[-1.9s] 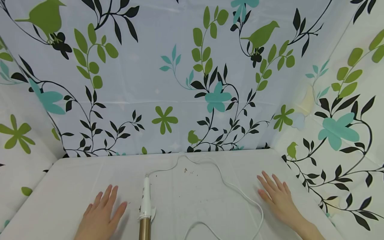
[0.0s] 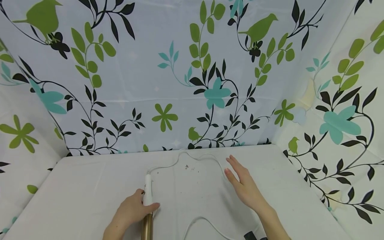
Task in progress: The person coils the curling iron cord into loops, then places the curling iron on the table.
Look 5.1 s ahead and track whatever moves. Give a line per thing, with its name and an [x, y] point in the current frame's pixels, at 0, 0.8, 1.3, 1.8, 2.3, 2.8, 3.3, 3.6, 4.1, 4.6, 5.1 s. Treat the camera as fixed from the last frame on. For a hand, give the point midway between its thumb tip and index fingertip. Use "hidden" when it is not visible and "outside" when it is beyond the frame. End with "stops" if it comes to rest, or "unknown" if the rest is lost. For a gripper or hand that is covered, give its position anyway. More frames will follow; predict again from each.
white and gold curling iron with cord: [148, 207] [151, 195] [155, 188] [156, 181] [159, 175] [162, 177] [167, 178] [169, 176] [169, 174] [168, 178] [170, 183]
left hand: [149, 198] [152, 187] [158, 181] [157, 177] [162, 175] [166, 178] [167, 178] [171, 177] [172, 175] [168, 179] [175, 182]
right hand: [222, 164] [223, 164] [223, 164] [221, 165] [210, 164] [206, 167] [201, 176] [196, 180] [198, 185] [200, 181] [200, 171]

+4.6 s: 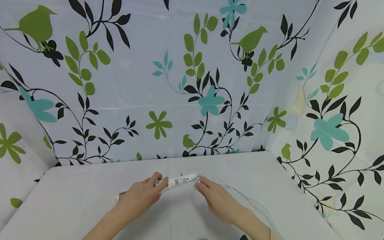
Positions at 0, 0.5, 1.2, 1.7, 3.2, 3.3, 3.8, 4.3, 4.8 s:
white and gold curling iron with cord: [162, 187] [164, 191] [165, 195] [162, 192] [160, 183] [159, 183] [160, 186] [159, 188] [162, 192]
left hand: [162, 187] [169, 190] [170, 194] [166, 189] [165, 182] [165, 183] [165, 186] [165, 188] [168, 193]
right hand: [194, 189] [195, 178] [192, 185] [190, 181] [184, 188] [185, 190] [190, 194] [191, 187] [193, 185]

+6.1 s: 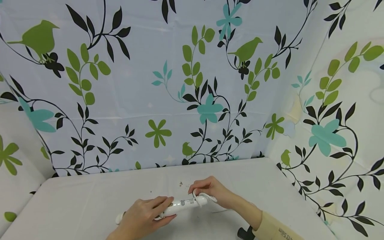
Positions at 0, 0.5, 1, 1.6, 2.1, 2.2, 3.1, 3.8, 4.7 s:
left hand: [173, 208] [175, 204] [174, 202] [174, 203] [173, 205] [172, 206] [168, 206] [164, 203] [166, 207]
right hand: [187, 192] [186, 188] [188, 190] [189, 196] [186, 204] [186, 205] [188, 217] [191, 219] [192, 207]

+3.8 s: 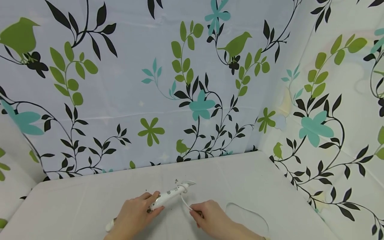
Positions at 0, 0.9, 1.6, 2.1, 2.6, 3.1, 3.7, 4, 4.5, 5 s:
white and gold curling iron with cord: [153, 205] [155, 209] [154, 214] [156, 216] [157, 220] [157, 220] [157, 220] [158, 220] [157, 215] [156, 210]
left hand: [159, 201] [161, 205] [161, 210] [163, 214] [168, 219] [168, 218] [168, 217] [168, 217] [167, 211] [165, 206]
right hand: [186, 215] [186, 204] [189, 191] [188, 189] [185, 192] [182, 198] [186, 202] [186, 202] [189, 206] [184, 205]

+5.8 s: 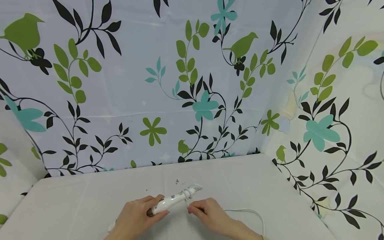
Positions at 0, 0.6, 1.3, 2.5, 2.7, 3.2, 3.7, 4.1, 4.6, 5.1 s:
white and gold curling iron with cord: [155, 209] [152, 207] [148, 204] [149, 207] [151, 210] [154, 218] [154, 223] [154, 225] stops
left hand: [165, 205] [161, 201] [156, 200] [156, 203] [157, 205] [161, 213] [164, 220] [164, 223] stops
right hand: [185, 211] [186, 204] [191, 210] [188, 195] [186, 190] [181, 186] [178, 184] [177, 183] [177, 186] [180, 191]

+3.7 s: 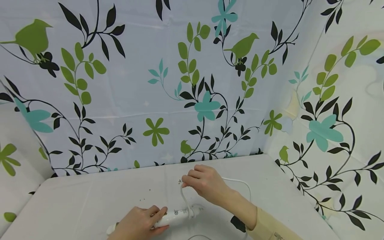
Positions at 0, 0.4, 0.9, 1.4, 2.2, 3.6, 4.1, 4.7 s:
white and gold curling iron with cord: [156, 221] [156, 223] [158, 224] [159, 224] [159, 224] [155, 208] [155, 210] [152, 208]
left hand: [167, 219] [166, 221] [168, 222] [168, 222] [168, 221] [164, 201] [163, 204] [159, 204]
right hand: [180, 183] [179, 182] [179, 185] [182, 190] [191, 192] [183, 218] [186, 217] [188, 208]

